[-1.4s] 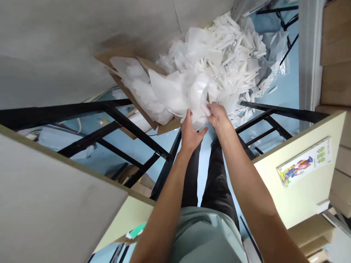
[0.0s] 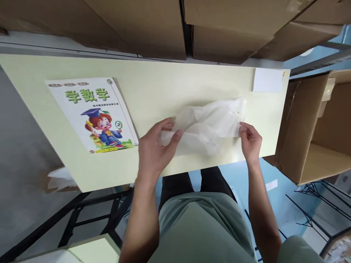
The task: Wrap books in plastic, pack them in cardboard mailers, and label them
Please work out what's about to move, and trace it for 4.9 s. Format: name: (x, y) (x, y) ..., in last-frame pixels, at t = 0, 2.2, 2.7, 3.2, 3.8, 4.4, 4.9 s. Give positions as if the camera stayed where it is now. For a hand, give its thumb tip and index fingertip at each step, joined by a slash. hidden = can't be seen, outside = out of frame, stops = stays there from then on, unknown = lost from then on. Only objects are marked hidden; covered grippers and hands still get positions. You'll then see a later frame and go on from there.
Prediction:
translucent white foam wrap sheet: (206, 126) (176, 142) (205, 136) (208, 139) (211, 137) stops
children's math book with cartoon cover: (93, 115) (93, 115) (93, 115) (93, 115) (90, 120) outside (223, 135)
right hand: (242, 127)/(238, 124) (288, 126)/(290, 121) (275, 115)/(281, 108) (177, 138)/(179, 120) (112, 146)/(112, 133) (114, 151)/(119, 135) (249, 143)/(240, 138)

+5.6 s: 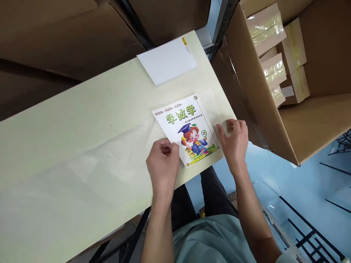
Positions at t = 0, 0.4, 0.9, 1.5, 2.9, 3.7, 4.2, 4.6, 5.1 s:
translucent white foam wrap sheet: (99, 179) (109, 181) (107, 167) (114, 177) (93, 182) (22, 229) outside outside outside
children's math book with cartoon cover: (186, 130) (183, 131) (143, 160) (146, 155) (86, 189) outside outside outside outside
left hand: (174, 144)/(173, 144) (178, 149)/(177, 140) (105, 177)/(113, 180) (116, 181)/(125, 174) (54, 218)/(67, 197) outside outside outside outside
right hand: (220, 124)/(223, 123) (210, 137)/(207, 136) (105, 253)/(107, 234) (168, 160)/(175, 155) (104, 198)/(122, 180) outside outside/(17, 220) outside outside

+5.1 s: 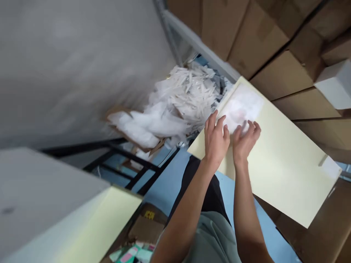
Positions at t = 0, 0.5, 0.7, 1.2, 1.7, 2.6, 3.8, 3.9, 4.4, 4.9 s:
left hand: (223, 126)/(227, 118) outside unknown
right hand: (241, 127)/(246, 121) outside unknown

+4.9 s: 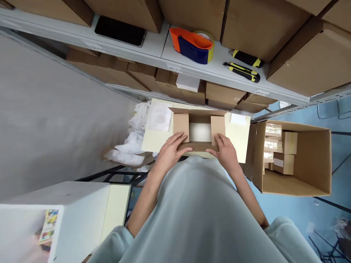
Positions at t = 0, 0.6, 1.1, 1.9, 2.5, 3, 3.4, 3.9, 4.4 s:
brown cardboard mailer box with white label: (199, 131) (194, 130) (192, 128) (194, 129) (194, 127) (173, 136) stops
orange and blue tape dispenser: (192, 46) (192, 46) (192, 46) (192, 46) (192, 46) (195, 47) (189, 48) (185, 108) (180, 125)
left hand: (191, 147)/(189, 136) (188, 125)/(185, 118) (185, 123)/(178, 110) (179, 124)/(185, 124) (180, 122)/(182, 117) (177, 46)/(181, 16) (165, 74)/(167, 61) (156, 123)/(157, 120) (120, 111)/(134, 103)
right hand: (206, 147)/(213, 136) (211, 128)/(232, 121) (216, 128)/(222, 119) (218, 129)/(216, 126) (218, 127)/(219, 125) (186, 51)/(190, 37) (185, 61)/(189, 50) (149, 121)/(160, 110) (166, 147)/(172, 135)

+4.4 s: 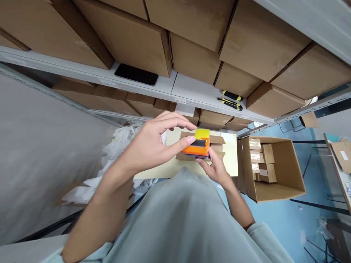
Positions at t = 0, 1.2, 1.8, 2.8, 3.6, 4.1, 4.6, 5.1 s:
brown cardboard mailer box with white label: (211, 146) (211, 146) (211, 146) (211, 146) (211, 136) (238, 136) (258, 134) (246, 136)
orange and blue tape dispenser: (198, 144) (216, 148) (204, 143) (202, 145) (219, 145) (240, 145) stops
left hand: (194, 136)/(195, 131) (166, 138)/(166, 141) (170, 140)/(170, 144) (179, 145)/(178, 145) (190, 140)/(186, 133) (194, 138)/(186, 135) (204, 140)/(201, 135) (202, 159)/(205, 138)
right hand: (194, 160)/(194, 152) (216, 156)/(217, 154) (201, 148)/(207, 148) (198, 150)/(204, 150) (221, 149)/(226, 150) (243, 148)/(244, 148) stops

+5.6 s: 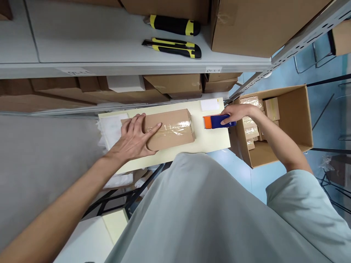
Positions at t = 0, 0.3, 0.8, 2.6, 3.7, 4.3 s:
brown cardboard mailer box with white label: (162, 131) (161, 131) (141, 143) (148, 138) (150, 140) (145, 141)
orange and blue tape dispenser: (219, 121) (207, 124) (187, 101) (68, 20) stops
left hand: (159, 149)/(160, 124) (159, 150)/(161, 126) (159, 148)/(148, 115) (116, 143)/(122, 134) (112, 133)/(130, 132) (120, 151)/(123, 144)
right hand: (220, 127)/(224, 125) (207, 131)/(208, 127) (177, 114)/(186, 104) (184, 128)/(184, 124) (180, 127)/(181, 130) (177, 141)/(182, 141)

